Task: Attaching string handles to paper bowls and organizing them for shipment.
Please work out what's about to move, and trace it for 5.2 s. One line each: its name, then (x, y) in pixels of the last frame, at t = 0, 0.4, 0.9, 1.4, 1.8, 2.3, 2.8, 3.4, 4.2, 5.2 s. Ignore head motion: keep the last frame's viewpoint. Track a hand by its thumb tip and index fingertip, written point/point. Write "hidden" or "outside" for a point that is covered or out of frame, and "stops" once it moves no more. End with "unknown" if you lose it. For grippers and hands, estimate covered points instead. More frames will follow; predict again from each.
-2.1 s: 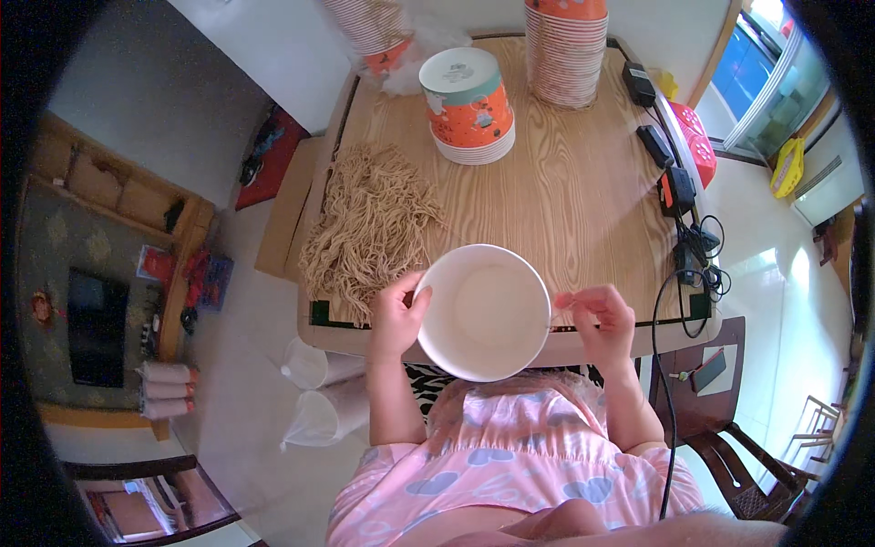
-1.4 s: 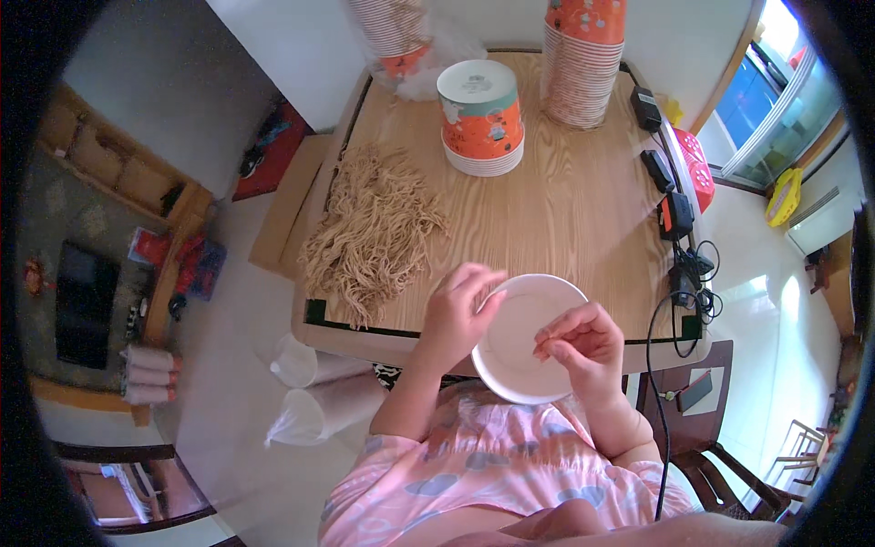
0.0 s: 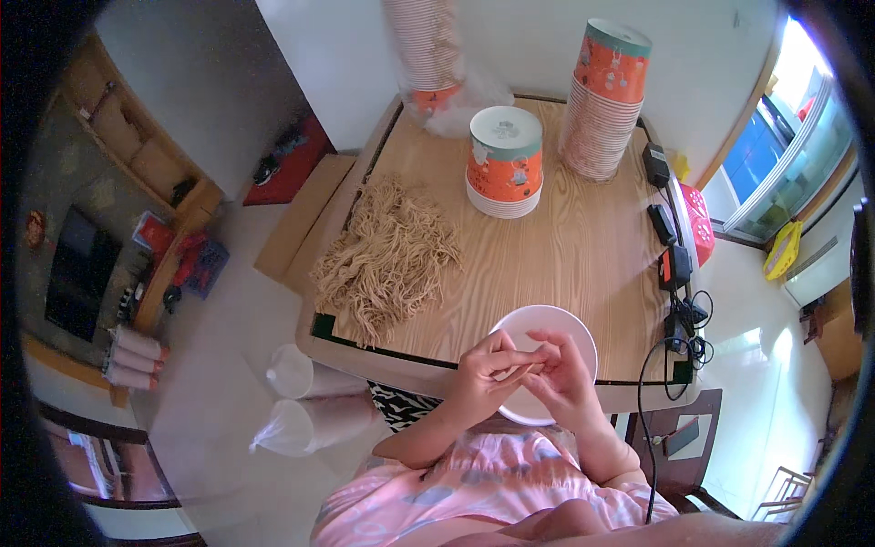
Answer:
orange paper bowl with white interior: (543, 361) (541, 360) (540, 362) (541, 361) (541, 361) (541, 361) (541, 361) (536, 363) (544, 396) (547, 395)
beige string handle: (533, 366) (529, 364) (525, 370) (523, 370) (527, 372) (528, 370) (527, 372) (532, 370) (526, 391) (529, 391)
left hand: (534, 368)/(542, 350) (522, 364)/(528, 351) (520, 369)/(524, 359) (523, 371)/(515, 368) (526, 377)/(518, 372) (524, 378)/(525, 369) (525, 375)/(515, 373) (502, 330)/(497, 318) (511, 363)/(522, 345) (514, 364)/(523, 344)
right hand: (523, 378)/(534, 338) (532, 375)/(534, 366) (526, 376)/(527, 368) (525, 372)/(526, 369) (522, 374)/(523, 371) (525, 377)/(523, 374) (524, 376)/(524, 371) (534, 370)/(535, 371) (531, 369)/(526, 368) (529, 367)/(523, 365)

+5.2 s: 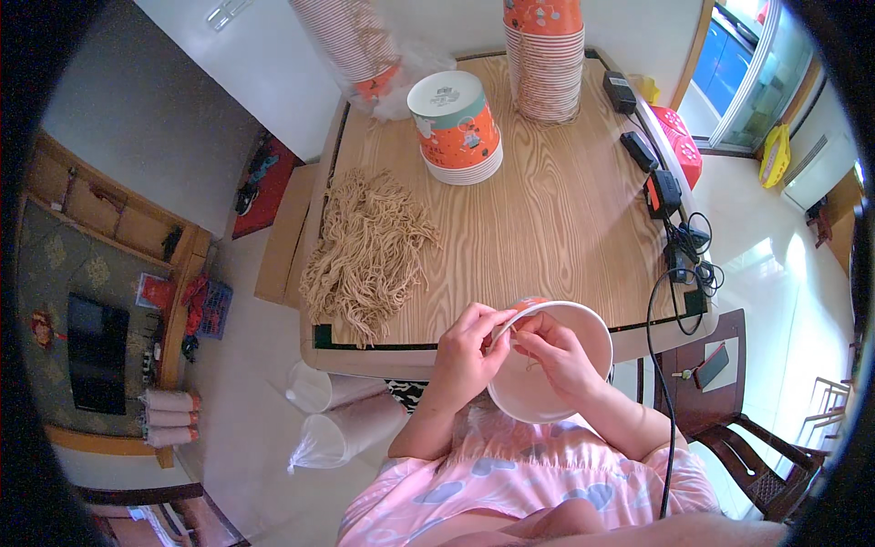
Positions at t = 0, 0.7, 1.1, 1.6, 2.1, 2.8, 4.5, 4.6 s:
orange paper bowl with white interior: (548, 361) (550, 362) (550, 366) (549, 368) (552, 367) (553, 367) (535, 374) (538, 375)
beige string handle: (529, 360) (530, 362) (527, 362) (524, 365) (524, 364) (524, 365) (511, 310) (511, 309)
left hand: (505, 336)/(510, 313) (510, 336)/(515, 315) (508, 333)/(513, 318) (502, 336)/(504, 330) (498, 328)/(500, 314) (506, 331)/(507, 325) (491, 280)/(499, 282) (496, 279)/(504, 281)
right hand: (523, 335)/(518, 334) (524, 333)/(521, 333) (523, 330)/(516, 328) (520, 339)/(514, 337) (521, 340)/(518, 340) (523, 339)/(520, 340) (535, 305)/(531, 290) (532, 300)/(530, 287)

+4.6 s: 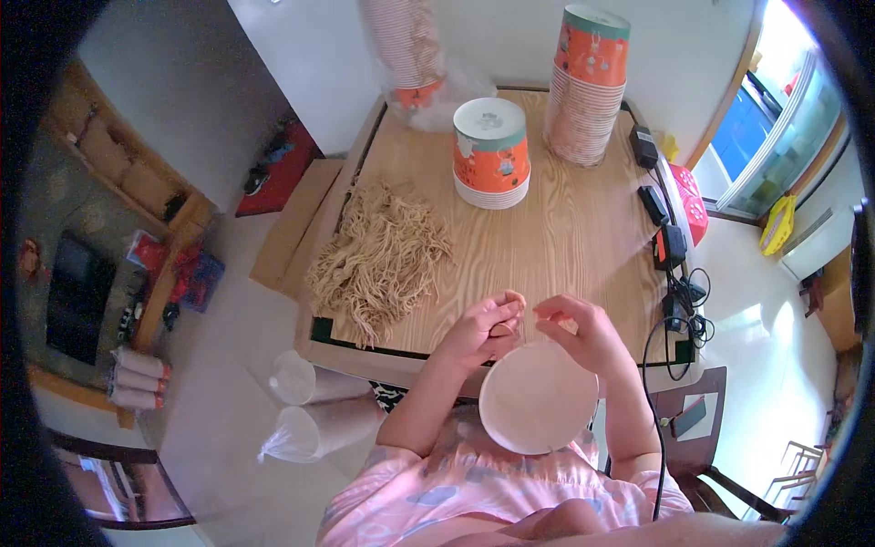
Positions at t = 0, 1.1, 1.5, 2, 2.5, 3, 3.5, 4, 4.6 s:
orange paper bowl with white interior: (539, 397) (540, 397) (539, 401) (514, 403) (514, 405) (529, 409) stops
beige string handle: (522, 332) (532, 382) (516, 388) (512, 342) (522, 356) (530, 354) (530, 352) (530, 352) (539, 366)
left hand: (513, 302)/(520, 305) (541, 320)/(540, 324) (542, 320)/(535, 322) (514, 317)/(514, 288) (526, 354)/(516, 344) (532, 335)/(523, 335) (536, 339)/(535, 340) (536, 338)/(533, 340) (532, 337)/(527, 341)
right hand: (544, 326)/(543, 314) (547, 299)/(547, 301) (545, 307)/(545, 308) (532, 344)/(534, 344) (530, 345)/(532, 344) (539, 340)/(540, 339) (566, 303)/(564, 313) (538, 324)/(545, 338) (542, 331)/(543, 333)

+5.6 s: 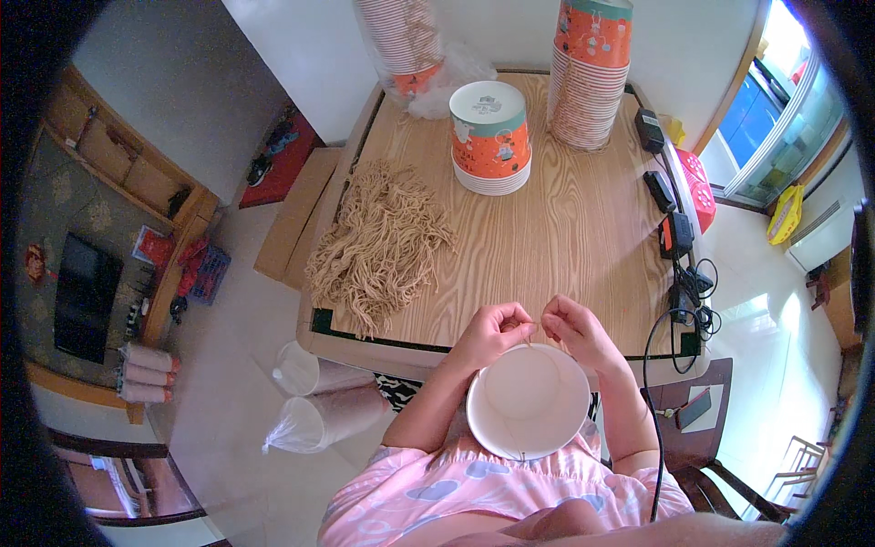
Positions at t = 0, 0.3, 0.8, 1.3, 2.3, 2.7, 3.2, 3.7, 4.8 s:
beige string handle: (547, 365) (547, 365) (529, 341) (490, 390) (498, 385) stops
right hand: (547, 318)/(549, 327) (545, 325)/(546, 325) (544, 329)/(548, 330) (537, 327)/(538, 328) (540, 337)/(548, 332) stops

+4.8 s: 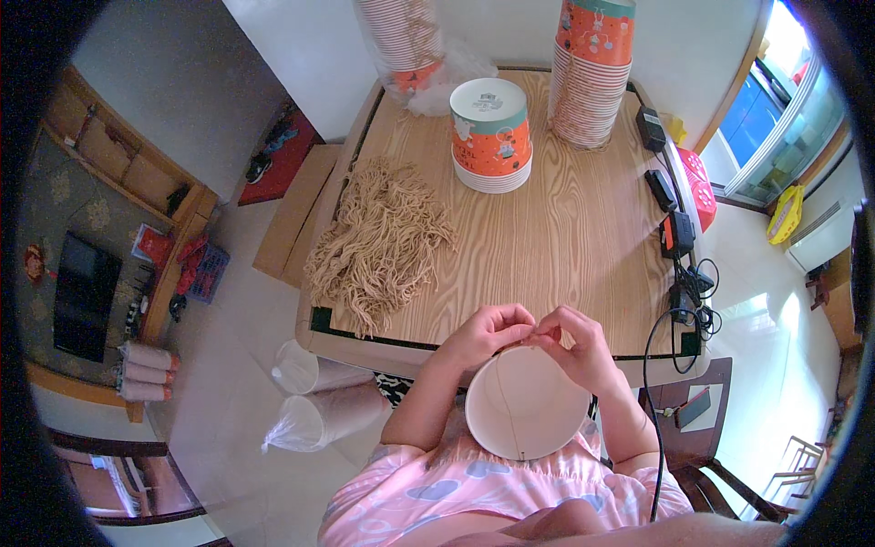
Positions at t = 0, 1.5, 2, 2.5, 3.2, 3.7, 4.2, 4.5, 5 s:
beige string handle: (502, 387) (518, 383) stops
left hand: (531, 330)/(534, 331) (521, 313)/(524, 314) (521, 313)/(527, 311) (525, 331)/(523, 327) (526, 331)/(525, 328) (529, 328)/(528, 320) (520, 318)/(518, 317) stops

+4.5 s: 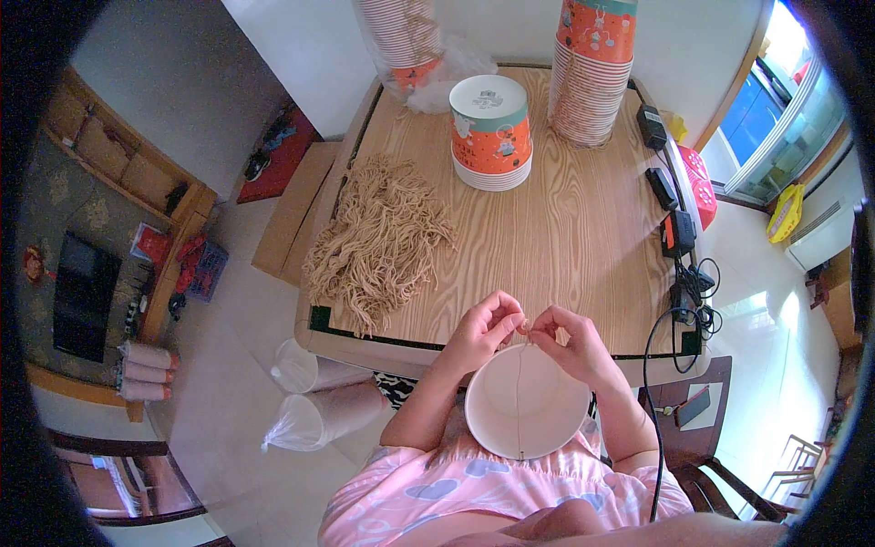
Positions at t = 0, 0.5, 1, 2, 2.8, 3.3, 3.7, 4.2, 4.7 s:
left hand: (520, 317)/(518, 317) (519, 318)/(518, 317) (525, 316)/(523, 316) (524, 311)/(522, 311) (523, 329)/(529, 316) (519, 328)/(522, 328) (518, 323)/(522, 322) (528, 335)/(524, 331) (527, 327)/(520, 324)
right hand: (534, 338)/(538, 333) (538, 337)/(540, 335) (531, 339)/(536, 333) (537, 329)/(541, 326) (538, 330)/(542, 328) (535, 332)/(539, 333) (537, 326)/(538, 329) stops

